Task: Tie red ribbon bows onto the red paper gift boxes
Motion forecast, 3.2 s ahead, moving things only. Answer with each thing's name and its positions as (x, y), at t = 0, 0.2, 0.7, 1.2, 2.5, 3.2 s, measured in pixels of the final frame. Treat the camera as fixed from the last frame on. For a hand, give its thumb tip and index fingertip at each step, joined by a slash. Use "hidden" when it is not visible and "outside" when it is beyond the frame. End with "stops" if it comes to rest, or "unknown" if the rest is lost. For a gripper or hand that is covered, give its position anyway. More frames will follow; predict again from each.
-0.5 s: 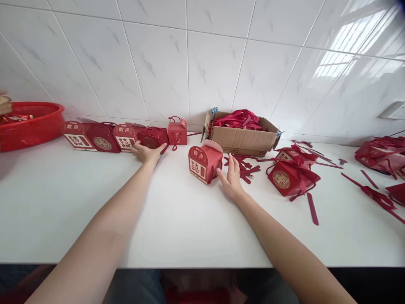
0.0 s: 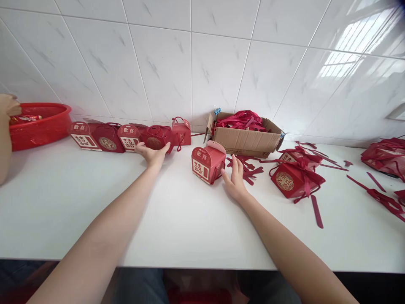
dark red gift box with round gold emblem: (158, 139) (177, 142) (191, 143) stops
red gift box with arched flaps and cream label: (132, 138) (132, 138) (136, 136) (141, 137) (148, 137) (158, 136)
left hand: (167, 144)/(145, 142) (186, 151)/(163, 140) (152, 141)/(121, 133) (149, 143)/(128, 140) (156, 144)/(128, 137) (170, 142)/(148, 137)

